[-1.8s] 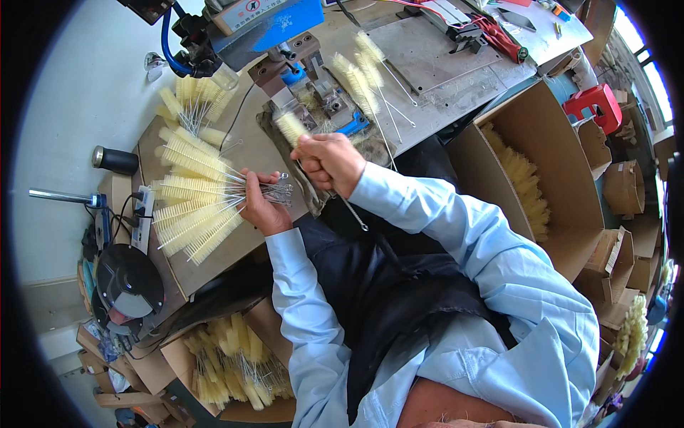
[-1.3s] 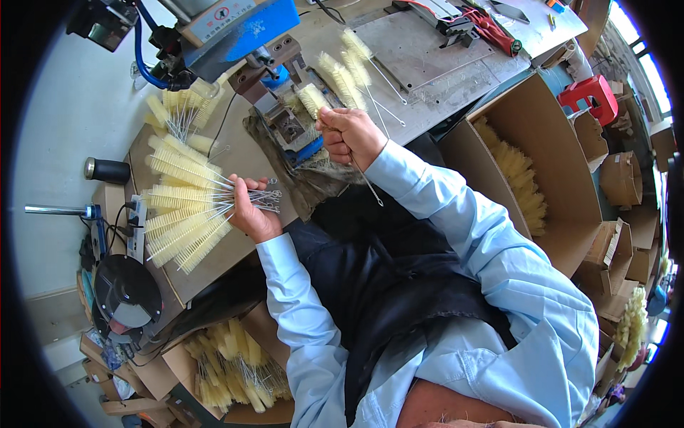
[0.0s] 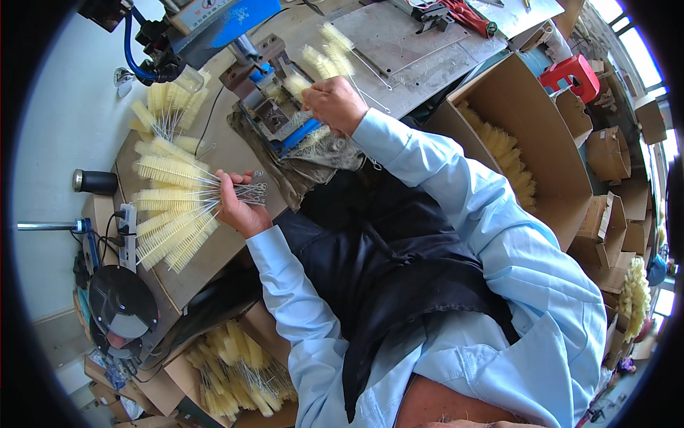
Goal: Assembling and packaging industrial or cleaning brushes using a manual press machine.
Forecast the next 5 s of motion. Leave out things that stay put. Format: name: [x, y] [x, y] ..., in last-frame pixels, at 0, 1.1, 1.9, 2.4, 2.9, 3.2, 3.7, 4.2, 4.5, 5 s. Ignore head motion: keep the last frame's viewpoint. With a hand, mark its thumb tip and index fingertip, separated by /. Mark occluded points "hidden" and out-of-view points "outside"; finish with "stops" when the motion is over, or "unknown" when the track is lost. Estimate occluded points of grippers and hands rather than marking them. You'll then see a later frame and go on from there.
bunch of yellow wire-handled brushes: [184, 199] [184, 195] [196, 176] [187, 190] [187, 198] [187, 199] [187, 198] [184, 197] [188, 200] [190, 195]
yellow wire-handled brush: [301, 90] [340, 45] [346, 43] stops
yellow wire-handled brush: hidden hidden [213, 111] [158, 132] [273, 116] [266, 113] [245, 100] [237, 123] [266, 118] [303, 88]
left hand: [224, 174]/[227, 172] [225, 173]/[225, 167] [260, 168]/[263, 158] [255, 170]/[232, 153] [229, 173]/[232, 163] stops
right hand: [308, 93]/[309, 110] [343, 65]/[347, 54] [226, 143]/[238, 133] [188, 154]/[201, 141] [283, 123]/[281, 140] [274, 111]/[272, 132] [261, 84]/[252, 125] [238, 121]/[226, 136] [272, 130]/[270, 137] [310, 97]/[304, 106]

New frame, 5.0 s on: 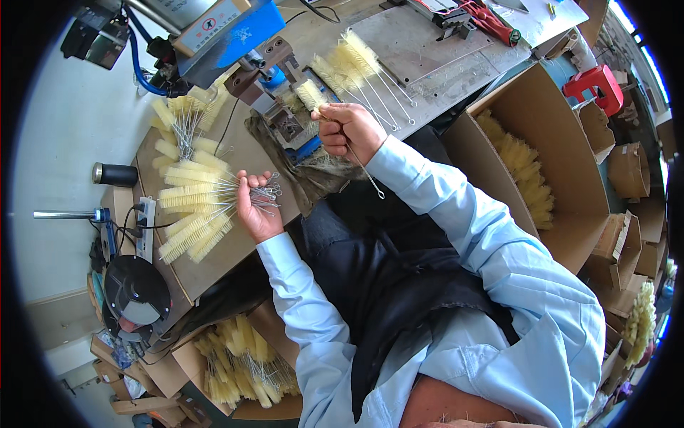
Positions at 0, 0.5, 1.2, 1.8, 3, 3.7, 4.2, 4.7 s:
bunch of yellow wire-handled brushes: [205, 199] [205, 199] [222, 197] [228, 255] [191, 198] stops
yellow wire-handled brush: [314, 101] [316, 99] [339, 84] stops
yellow wire-handled brush: hidden hidden [237, 139] [284, 124] [266, 114] [270, 143] [313, 105] [311, 104]
left hand: [241, 181]/[245, 172] [240, 179]/[243, 170] [276, 188]/[282, 181] [270, 228]/[283, 229] [230, 172]/[240, 178] stops
right hand: [322, 108]/[316, 117] [326, 106]/[323, 116] [286, 140]/[293, 127] [286, 128]/[284, 149] [285, 129]/[277, 149] [283, 140]/[272, 163] [323, 108]/[322, 125] [321, 104]/[320, 122]

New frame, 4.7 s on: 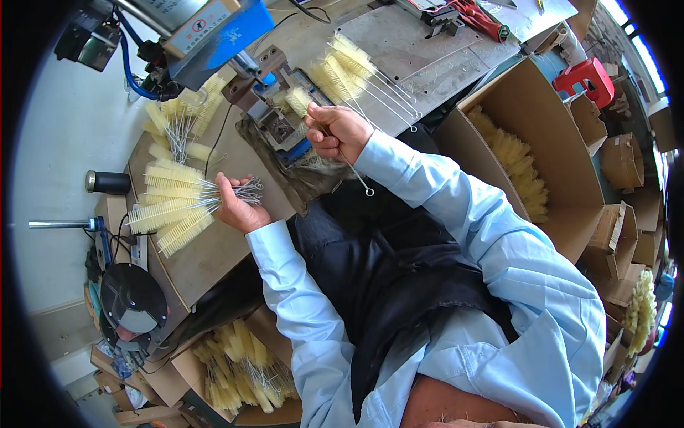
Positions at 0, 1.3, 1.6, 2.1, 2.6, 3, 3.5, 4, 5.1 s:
bunch of yellow wire-handled brushes: [182, 201] [182, 203] [181, 203] [181, 203] [182, 204] [185, 209] [189, 208] [245, 214] [180, 220]
yellow wire-handled brush: [301, 104] [300, 102] [299, 100] [300, 99] [304, 99] [331, 81] [308, 81] [308, 81] hidden
yellow wire-handled brush: hidden hidden hidden hidden hidden hidden hidden [256, 154] [272, 130]
left hand: [221, 176]/[231, 181] [220, 177]/[229, 180] [221, 176]/[228, 178] [220, 177]/[229, 179] [220, 178]/[230, 179] [221, 178]/[229, 182] [228, 192]/[230, 179] [317, 209]/[315, 196] [227, 198]/[223, 195]
right hand: [312, 104]/[312, 122] [312, 107]/[321, 110] [316, 107]/[323, 108] [319, 107]/[327, 109] [318, 105]/[327, 106] [343, 83]/[356, 87] [316, 100]/[318, 90] [263, 181]/[279, 181] [274, 116]/[268, 142]

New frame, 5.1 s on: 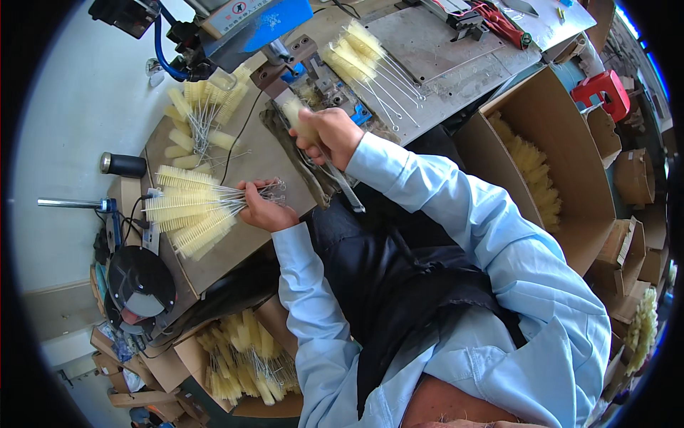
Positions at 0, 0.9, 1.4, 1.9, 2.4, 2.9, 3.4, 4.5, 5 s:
bunch of yellow wire-handled brushes: [199, 203] [202, 197] [205, 194] [242, 138] [221, 160] [219, 174] [218, 174] [241, 161] [267, 199]
yellow wire-handled brush: [299, 120] [264, 139] [324, 111] [312, 163] [323, 128] [339, 98] [346, 93] [356, 79] [356, 79]
yellow wire-handled brush: hidden hidden hidden hidden hidden hidden hidden [268, 120] [264, 137]
left hand: [248, 185]/[244, 181] [254, 180]/[249, 177] [256, 179]/[251, 176] [303, 153]/[292, 147] [284, 162]/[278, 153] [274, 166]/[270, 161] [261, 171]/[262, 159] [301, 180]/[297, 163] [335, 213]/[332, 201]
right hand: [302, 106]/[295, 132] [284, 133]/[279, 147] [332, 129]/[340, 127] [337, 176]/[337, 167] [341, 135]/[346, 149] [349, 102]/[355, 111] [358, 99]/[365, 103] [285, 146]/[293, 145] [266, 154]/[277, 155]

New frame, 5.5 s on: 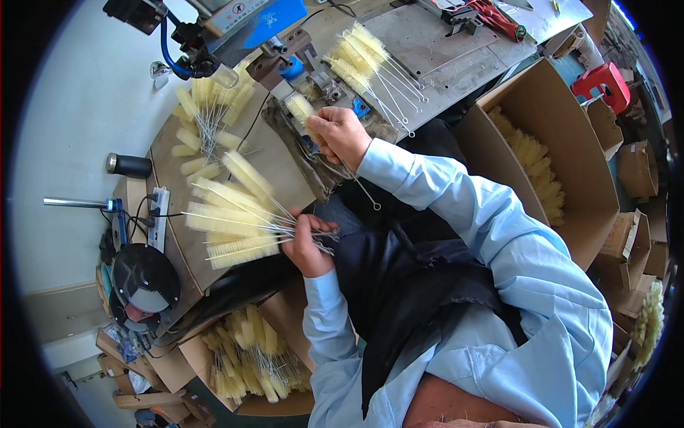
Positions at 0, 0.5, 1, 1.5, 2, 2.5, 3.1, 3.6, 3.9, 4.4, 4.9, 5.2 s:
bunch of yellow wire-handled brushes: [242, 214] [208, 185] [210, 184] [211, 183] [209, 181] [208, 183] [211, 186] [221, 180] [263, 172] [278, 194] [260, 185] [243, 191]
yellow wire-handled brush: [305, 113] [278, 100] [290, 111] [329, 93] [327, 92] [328, 92] [337, 90] [346, 72] stops
yellow wire-handled brush: hidden hidden hidden hidden hidden hidden hidden hidden [278, 133] [291, 115] [295, 152] [302, 123]
left hand: [303, 216]/[299, 208] [260, 170]/[255, 165] [260, 171]/[258, 166] [260, 171]/[259, 166] [258, 172]/[257, 166] [256, 172]/[245, 166] [256, 174]/[258, 172] [269, 178]/[267, 168] [318, 190]/[324, 174] [342, 212]/[339, 201] [318, 192]/[325, 189] [303, 192]/[307, 190]
right hand: [309, 121]/[311, 134] [307, 84]/[294, 119] [286, 123]/[281, 137] [336, 99]/[331, 120] [332, 92]/[332, 112] [333, 93]/[335, 114] [348, 91]/[348, 113] [350, 78]/[353, 73] [279, 154]/[293, 166] [290, 135]/[299, 142] [302, 169]/[310, 166] [309, 131]/[314, 152]

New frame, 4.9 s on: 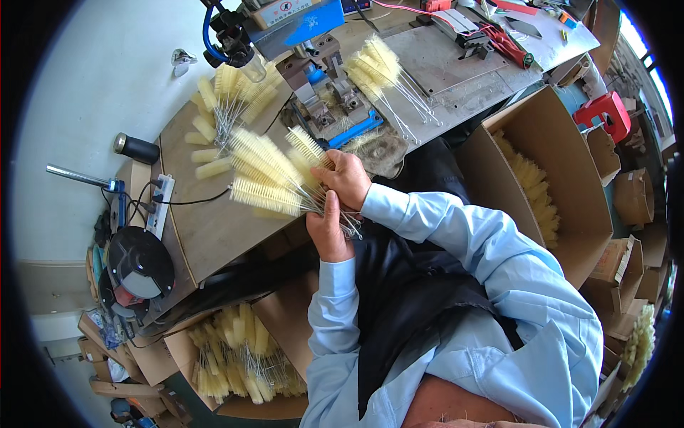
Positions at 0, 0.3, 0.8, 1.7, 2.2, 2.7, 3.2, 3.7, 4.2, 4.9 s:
bunch of yellow wire-handled brushes: [271, 180] [255, 183] [231, 171] [231, 170] [225, 183] [237, 192] [241, 201] [231, 188] [229, 184] [231, 181]
yellow wire-handled brush: [310, 152] [320, 125] [302, 97] [265, 129] [261, 133] [275, 126] [348, 114] [346, 96] stops
left hand: [328, 193]/[334, 191] [314, 190]/[317, 190] [279, 170]/[279, 168] [280, 169]/[286, 163] [257, 181]/[271, 171] [274, 188]/[280, 179] [293, 192]/[299, 194] [279, 171]/[288, 176] [283, 171]/[286, 169] [280, 169]/[281, 164]
right hand: [314, 170]/[322, 168] [326, 133]/[327, 154] [333, 96]/[321, 126] [275, 131]/[281, 157] [275, 144]/[280, 154] [270, 136]/[274, 146] [349, 116]/[341, 135] [346, 96]/[344, 114] [353, 94]/[349, 114] [350, 97]/[350, 113]

